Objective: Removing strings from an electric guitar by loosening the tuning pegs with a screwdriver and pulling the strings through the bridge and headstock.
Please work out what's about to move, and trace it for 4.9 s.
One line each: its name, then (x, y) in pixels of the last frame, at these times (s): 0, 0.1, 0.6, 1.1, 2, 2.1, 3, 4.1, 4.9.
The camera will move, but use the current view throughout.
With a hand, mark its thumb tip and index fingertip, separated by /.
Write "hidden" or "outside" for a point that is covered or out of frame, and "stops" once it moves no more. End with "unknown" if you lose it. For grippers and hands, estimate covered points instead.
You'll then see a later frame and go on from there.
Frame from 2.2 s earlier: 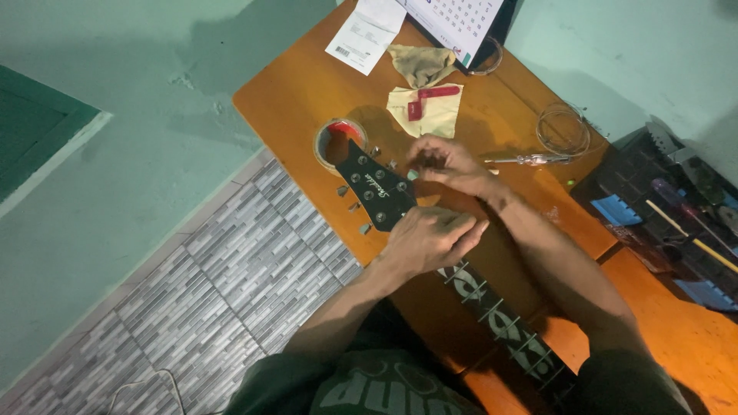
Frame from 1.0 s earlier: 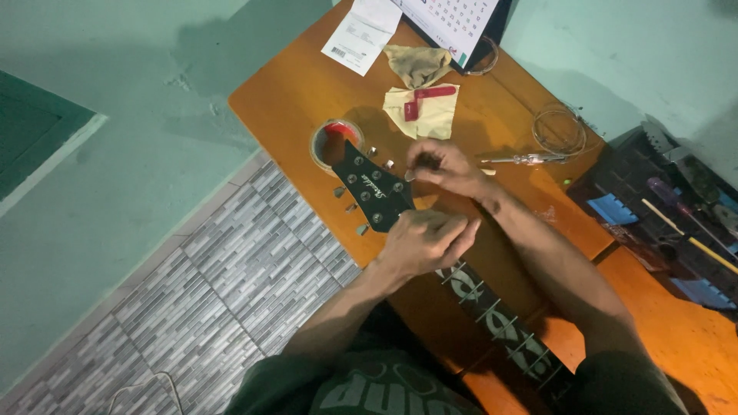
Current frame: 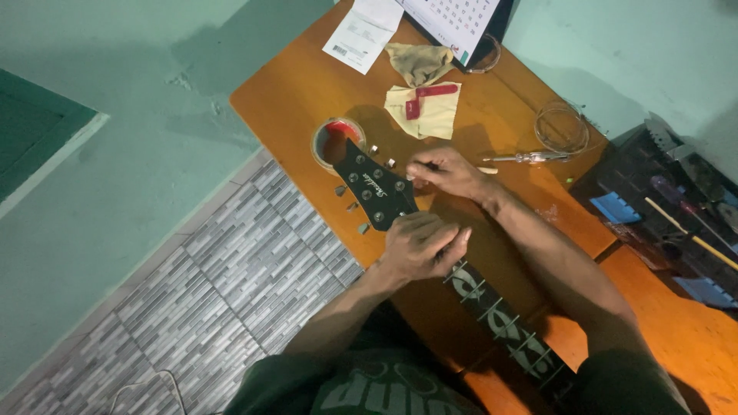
right hand: (410, 169)/(417, 184) (409, 167)/(428, 188) (410, 181)/(411, 178) (414, 182)/(406, 171) (412, 171)/(417, 184) (409, 166)/(416, 177) (413, 186)/(404, 176) (415, 182)/(405, 170) (408, 172)/(414, 182)

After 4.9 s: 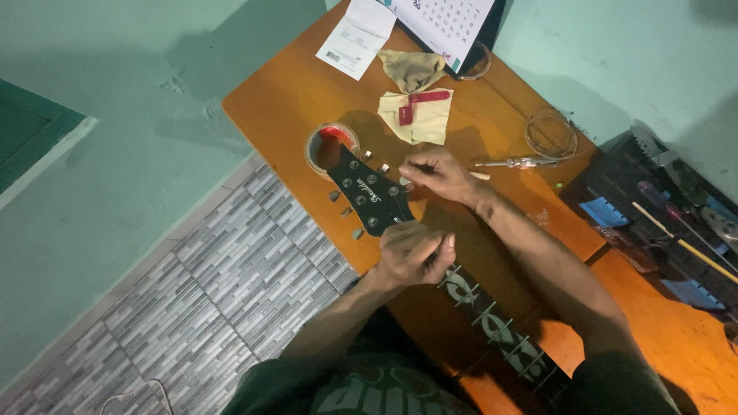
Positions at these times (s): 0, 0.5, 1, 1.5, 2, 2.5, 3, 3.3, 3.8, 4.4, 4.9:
black electric guitar: (459, 289) (460, 289) (459, 289) (459, 290) (460, 291) (459, 291) (459, 291) (459, 291) (459, 291) (460, 286) (477, 308)
left hand: (450, 237)/(446, 245) (448, 238)/(445, 246) (449, 235)/(445, 244) (446, 236)/(443, 246) (447, 238)/(444, 247) (442, 236)/(441, 248) (444, 237)/(441, 248) (446, 236)/(443, 248) (445, 236)/(440, 251) (442, 273)/(432, 267) (414, 373)/(406, 340)
right hand: (402, 176)/(408, 186) (407, 186)/(401, 174) (411, 185)/(399, 170) (408, 185)/(400, 174) (403, 174)/(409, 182) (402, 174)/(415, 189) (402, 176)/(408, 190) (406, 180)/(404, 178) (404, 178)/(406, 190) (406, 188)/(399, 171) (400, 165)/(397, 166)

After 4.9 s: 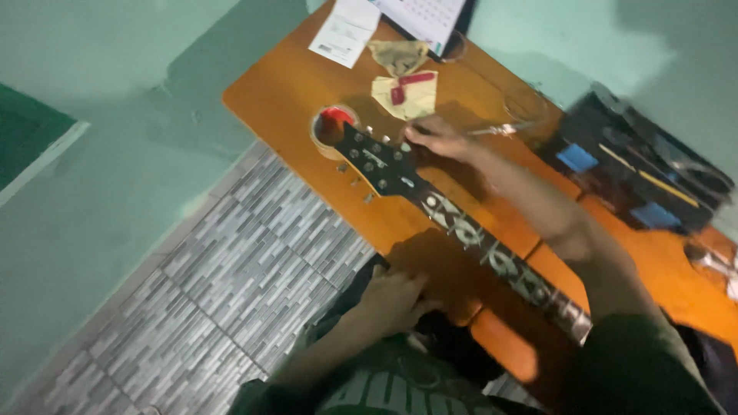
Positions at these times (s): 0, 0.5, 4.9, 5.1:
black electric guitar: (484, 248) (563, 334) (614, 373) (598, 395)
roll of brown tape with red core: (334, 129) (334, 129) (272, 85) (269, 86)
left hand: (439, 304)/(426, 282) (438, 362)/(434, 333) (290, 116)/(302, 78) (290, 117)/(308, 79)
right hand: (404, 128)/(399, 134) (460, 229)/(463, 210) unknown

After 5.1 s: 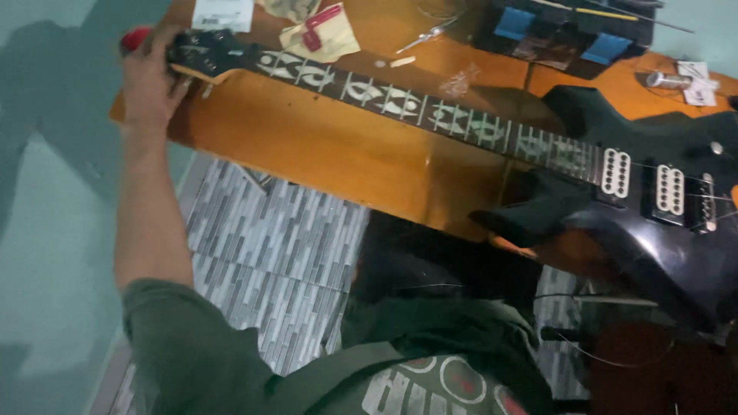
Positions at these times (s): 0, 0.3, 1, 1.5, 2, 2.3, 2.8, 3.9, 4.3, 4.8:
black electric guitar: (571, 159) (559, 163) (577, 158) (549, 187) (578, 172) stops
roll of brown tape with red core: (141, 48) (166, 82) (205, 79) (204, 100) (218, 93) stops
bunch of loose guitar strings: (709, 197) (709, 197) (709, 197) (709, 197) (709, 197) (709, 197) (705, 266) stops
left hand: (184, 86)/(180, 30) (192, 79)/(138, 24) (234, 88)/(142, 55) (207, 96)/(149, 66) (242, 145)/(206, 146) (272, 164)/(255, 148) (289, 186)/(284, 159) (290, 188)/(285, 161) (293, 189)/(286, 162) (301, 192)/(288, 164)
right hand: (597, 97)/(648, 34) (376, 133)/(378, 53) (402, 113)/(401, 87) (388, 124)/(372, 90) (577, 348)/(587, 283) outside (735, 322)/(723, 310) (729, 321)/(721, 308) (731, 321)/(724, 309) outside/(729, 311)

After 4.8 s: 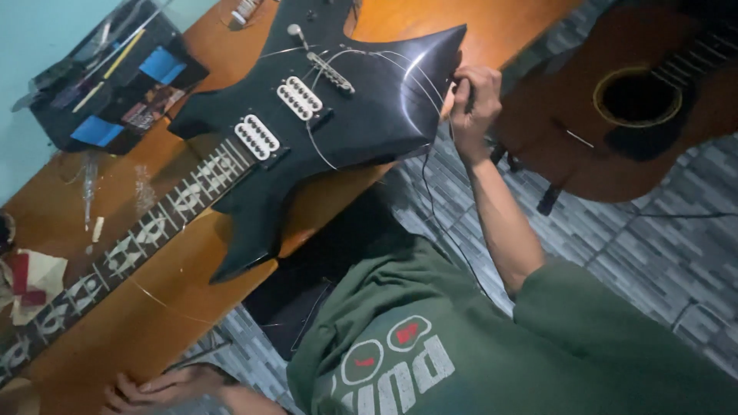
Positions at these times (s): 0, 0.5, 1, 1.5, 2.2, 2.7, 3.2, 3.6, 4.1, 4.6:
bunch of loose guitar strings: (413, 69) (403, 64) (337, 142) (299, 152) (252, 101) (151, 94) (179, 114) (202, 203) (178, 212) (182, 234)
single loose guitar string: hidden hidden (402, 76) (402, 76) (402, 76) (402, 76) (402, 76) (402, 76) (402, 76) (404, 59)
left hand: (141, 386)/(117, 377) (142, 389)/(123, 376) (131, 371)/(105, 371) (331, 203)/(281, 177) (273, 73)/(271, 84) (138, 140)/(162, 159) (208, 143)/(226, 171) (142, 269)/(157, 246) (54, 320)/(60, 319) (64, 340)/(64, 329)
right hand: (465, 79)/(457, 77) (436, 93)/(439, 82) (335, 244)/(333, 247) (309, 358)/(302, 352) (309, 358)/(311, 356) (312, 114)/(299, 82) (258, 178)/(184, 115) (295, 186)/(270, 169) (369, 104)/(355, 95) (386, 40)/(383, 44)

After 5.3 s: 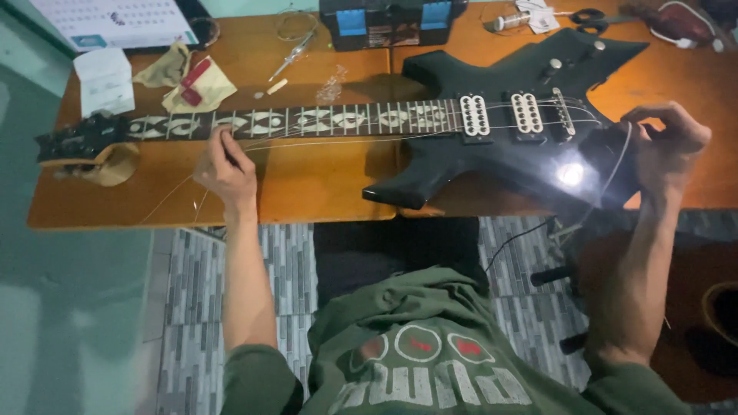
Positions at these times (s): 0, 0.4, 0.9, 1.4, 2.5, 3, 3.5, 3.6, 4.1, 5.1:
black electric guitar: (452, 116) (452, 116) (452, 116) (452, 116) (458, 116) (469, 109) (462, 109) (461, 111) (449, 115) (443, 119)
bunch of loose guitar strings: (334, 139) (335, 140) (333, 140) (332, 141) (347, 129) (340, 121) (337, 121) (338, 122) (334, 129) (346, 165)
single loose guitar string: (627, 133) (624, 135) (618, 138) (632, 136) (630, 137) (654, 143) (640, 146) (640, 147) (632, 147) (634, 145)
left hand: (224, 136)/(226, 128) (225, 137)/(228, 129) (223, 135)/(224, 129) (223, 136)/(225, 130) (227, 122)/(233, 108) (205, 109)/(212, 92) (205, 115)/(215, 99) (208, 115)/(217, 101) (221, 121)/(229, 108) (258, 185)/(232, 133)
right hand: (626, 128)/(630, 118) (638, 134)/(626, 123) (634, 124)/(613, 125) (633, 126)/(628, 123) (630, 124)/(623, 124) (633, 115)/(634, 121) (610, 124)/(619, 125) (621, 130)/(619, 127) (602, 124)/(613, 126) (613, 130)/(612, 128)

